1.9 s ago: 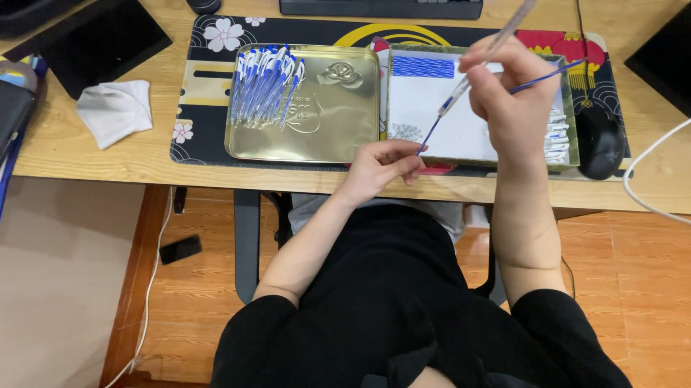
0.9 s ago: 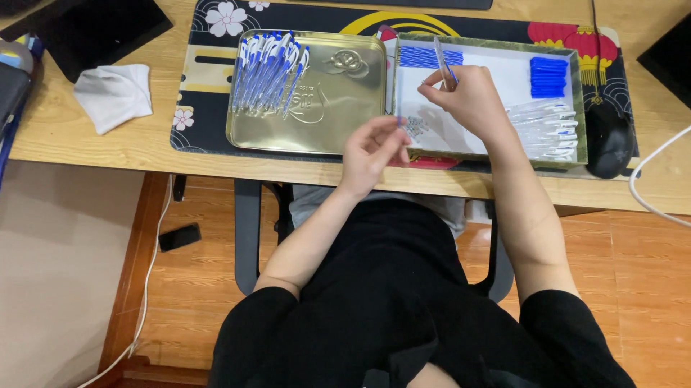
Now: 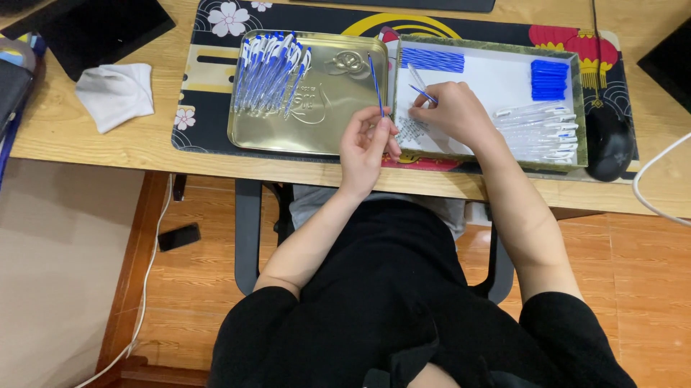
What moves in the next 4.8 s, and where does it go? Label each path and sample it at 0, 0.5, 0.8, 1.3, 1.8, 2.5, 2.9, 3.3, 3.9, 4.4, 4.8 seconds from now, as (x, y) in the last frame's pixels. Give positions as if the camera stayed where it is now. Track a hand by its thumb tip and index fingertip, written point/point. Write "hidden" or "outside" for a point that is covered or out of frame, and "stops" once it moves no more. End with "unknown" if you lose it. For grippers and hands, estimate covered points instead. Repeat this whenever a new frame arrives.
clear pen barrel: (419, 83) (416, 88) (431, 98) (432, 58) (416, 58) (454, 44) (504, 50) (550, 80) (547, 107) (536, 109) hidden
blue ink refill: (377, 88) (377, 88) (394, 92) (426, 68) (416, 70) hidden hidden hidden hidden hidden hidden
blue ink refill: (425, 96) (422, 102) (438, 114) (441, 69) (426, 66) (455, 67) (505, 69) (587, 76) (559, 102) (557, 85) (485, 146)
clear pen barrel with white clip: (297, 83) (297, 83) (297, 83) (297, 83) (297, 83) (297, 83) (297, 83) (309, 69) (309, 78) (365, 77) (437, 160)
blue pen plunger: hidden hidden hidden hidden hidden hidden hidden hidden hidden (380, 37) (406, 73)
left hand: (384, 122)/(387, 109) (384, 122)/(387, 110) (400, 127)/(403, 114) (389, 122)/(393, 109) (394, 124)/(398, 110) (383, 126)/(393, 115) (316, 101)/(313, 93) (316, 96)/(315, 84) (303, 100)/(304, 82) (356, 103)/(350, 67) (437, 167)/(443, 146)
right hand: (416, 115)/(417, 110) (413, 118)/(413, 114) (401, 113)/(392, 104) (440, 77)/(458, 82) (429, 72)/(435, 74) (446, 69)/(440, 52) (497, 73)/(495, 52) (565, 96)/(568, 90) (551, 114)/(545, 110) (534, 83)/(543, 107) (453, 138)/(444, 142)

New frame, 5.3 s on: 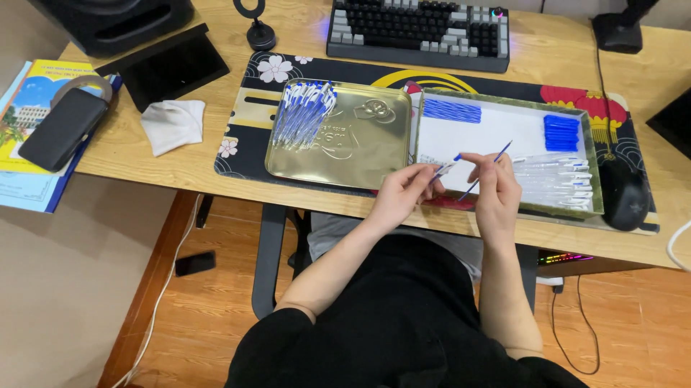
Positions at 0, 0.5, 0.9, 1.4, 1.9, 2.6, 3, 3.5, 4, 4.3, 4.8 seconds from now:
blue ink refill: (485, 171) (471, 177) (460, 190) (457, 202) (456, 194) (515, 179) (492, 183) (517, 188) (553, 183) (594, 129) (556, 109)
clear pen barrel with white clip: (437, 175) (431, 184) (418, 170) (430, 171) (428, 171) (439, 178) (441, 188) (454, 193) (445, 183) stops
blue pen plunger: (458, 157) (433, 156) (419, 139) (412, 133) (421, 146) (451, 166) (462, 177) (478, 184) (506, 175) (561, 116) (559, 118)
left hand: (433, 169)/(445, 169) (431, 182)/(436, 170) (413, 165)/(419, 155) (423, 165)/(424, 149) (424, 170)/(422, 155) (442, 188)/(433, 170) (448, 192)/(444, 178) (457, 199)/(458, 189) (442, 187)/(449, 176) (441, 191)/(449, 181) (439, 191)/(450, 185)
right hand: (488, 160)/(462, 155) (479, 169)/(460, 175) (450, 184)/(437, 179) (442, 185)/(436, 172) (443, 183)/(432, 175) (504, 171)/(492, 150) (454, 181)/(460, 171) (480, 181)/(479, 175) (515, 170)/(515, 167) (558, 114)/(559, 111) (553, 112)/(556, 113)

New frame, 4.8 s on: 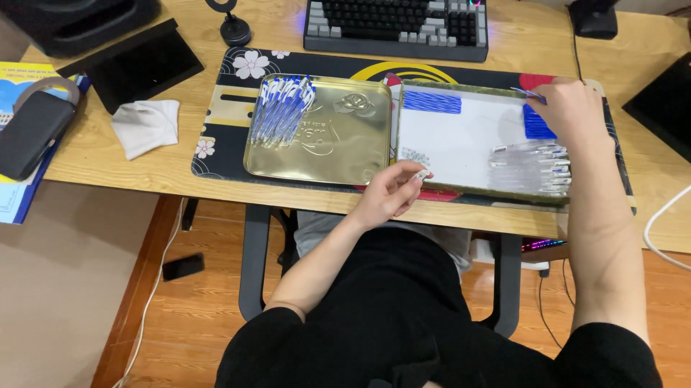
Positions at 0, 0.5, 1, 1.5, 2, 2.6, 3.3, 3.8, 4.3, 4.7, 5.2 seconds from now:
blue ink refill: (533, 95) (540, 97) (542, 105) (517, 125) (455, 192) (498, 158) (471, 143) (607, 123) (610, 144) stops
clear pen barrel with white clip: (418, 177) (419, 178) (423, 183) (424, 205) (415, 172) (445, 156) (432, 135) (443, 141) (441, 139) stops
blue ink refill: hidden hidden hidden hidden (420, 177) (439, 157) (429, 151) (439, 150) (436, 148) stops
left hand: (418, 181)/(429, 175) (420, 183)/(430, 180) (425, 188)/(432, 182) (435, 207)/(438, 202) (410, 169)/(408, 151) (397, 157)/(405, 149) (420, 175)/(427, 164) (424, 179)/(427, 170) stops
right hand: (531, 97)/(534, 98) (539, 103)/(555, 106) (533, 109)/(543, 111) (490, 117)/(484, 115) (426, 192)/(420, 173) (448, 161)/(449, 151) (425, 144)/(423, 136) (591, 111)/(603, 143) (609, 140)/(606, 155) (610, 142)/(609, 152) (608, 144)/(614, 171)

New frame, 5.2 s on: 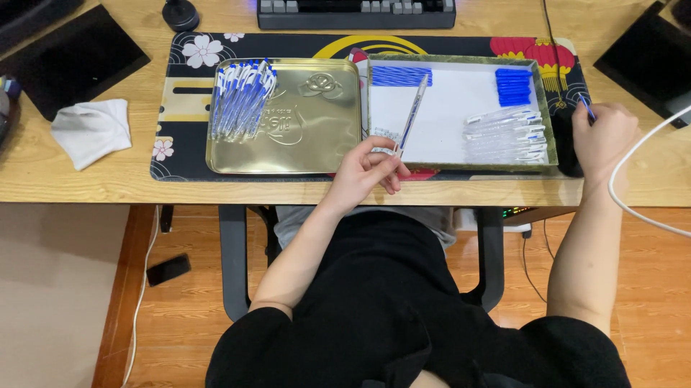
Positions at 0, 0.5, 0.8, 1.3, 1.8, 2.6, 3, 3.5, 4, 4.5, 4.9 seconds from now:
blue ink refill: (587, 108) (587, 110) (547, 123) (542, 121) (583, 117) stops
clear pen barrel with white clip: (412, 113) (406, 110) (398, 104) stops
blue ink refill: (408, 125) (403, 125) (396, 121) stops
right hand: (583, 106)/(590, 133) (584, 106)/(588, 134) (538, 110)/(526, 113) (528, 111)/(523, 115) (575, 115)/(582, 150) (568, 116)/(581, 147) (566, 115)/(578, 147) (570, 114)/(585, 146) stops

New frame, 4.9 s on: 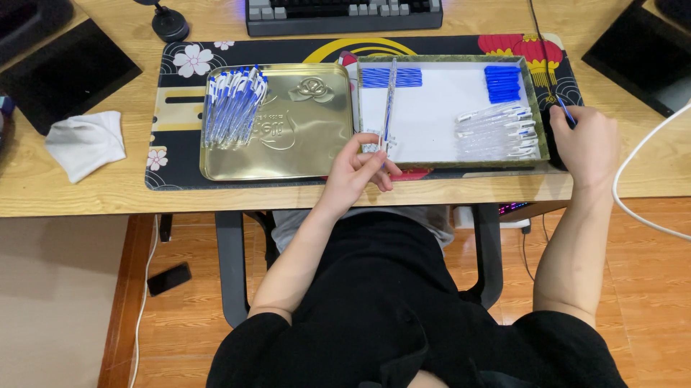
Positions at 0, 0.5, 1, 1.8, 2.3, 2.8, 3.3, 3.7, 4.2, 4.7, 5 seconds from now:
blue ink refill: (567, 112) (566, 113) (567, 111) (447, 179) (448, 121) (480, 103) (433, 123) (408, 89) (385, 102) (387, 113) (403, 103)
clear pen barrel with white clip: (390, 105) (389, 104) (388, 104) (420, 141) (430, 77) (482, 46) (415, 94) (387, 74) (363, 92) (365, 105) (380, 91)
blue ink refill: (388, 121) (387, 120) (386, 120) (415, 149) (400, 142) (393, 138) (389, 137) (392, 131) stops
small metal spring: hidden hidden hidden hidden hidden (397, 110) (387, 111) (389, 91) (380, 110) (377, 122) hidden
left hand: (383, 155)/(381, 146) (383, 155)/(381, 146) (382, 155)/(381, 148) (404, 175)/(404, 161) (394, 165)/(401, 150) (391, 163)/(397, 151) (388, 160)/(392, 149) (391, 160)/(395, 148) stops
right hand: (557, 109)/(574, 140) (557, 110)/(570, 140) (558, 110)/(574, 141) (414, 168)/(410, 158) (402, 115)/(396, 105) (437, 77)/(436, 78) (387, 110)/(384, 110) (392, 91)/(393, 96) (386, 112)/(385, 102) (382, 117)/(386, 122) (383, 103)/(390, 111)

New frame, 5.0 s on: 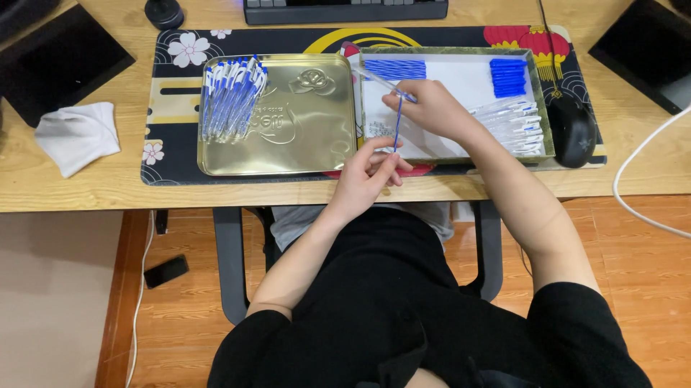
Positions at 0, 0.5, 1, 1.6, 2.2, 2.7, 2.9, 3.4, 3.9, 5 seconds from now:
blue ink refill: (406, 96) (523, 69) (582, 94) (579, 95) (520, 125) (533, 115) (544, 102) (588, 77) hidden (420, 144)
clear pen barrel with white clip: (382, 83) (509, 41) (579, 69) (569, 72) (509, 123) (495, 119) hidden hidden hidden hidden
blue ink refill: (397, 127) (418, 151) (401, 75) (399, 70) hidden hidden hidden hidden hidden hidden
blue and white click pen: hidden hidden hidden hidden hidden hidden hidden (246, 94) (257, 99) (365, 123)
black computer mouse: (572, 133) (567, 133) (564, 133) (564, 132) (561, 139) (559, 147) stops
left hand: (395, 157)/(400, 144) (404, 169)/(406, 168) (381, 89)/(379, 86) (373, 63)/(368, 77) (485, 146)/(485, 121) (484, 166)/(493, 127) (477, 168)/(488, 123) (264, 116)/(258, 111) (259, 115)/(249, 106) (377, 148)/(374, 122)
right hand: (385, 96)/(392, 104) (505, 61)/(499, 86) (575, 86)/(572, 96) (569, 89)/(568, 97) (511, 139)/(509, 122) (518, 122)/(523, 109) (532, 106)/(535, 108) (584, 89)/(566, 89) (570, 87)/(542, 93) (424, 136)/(405, 145)

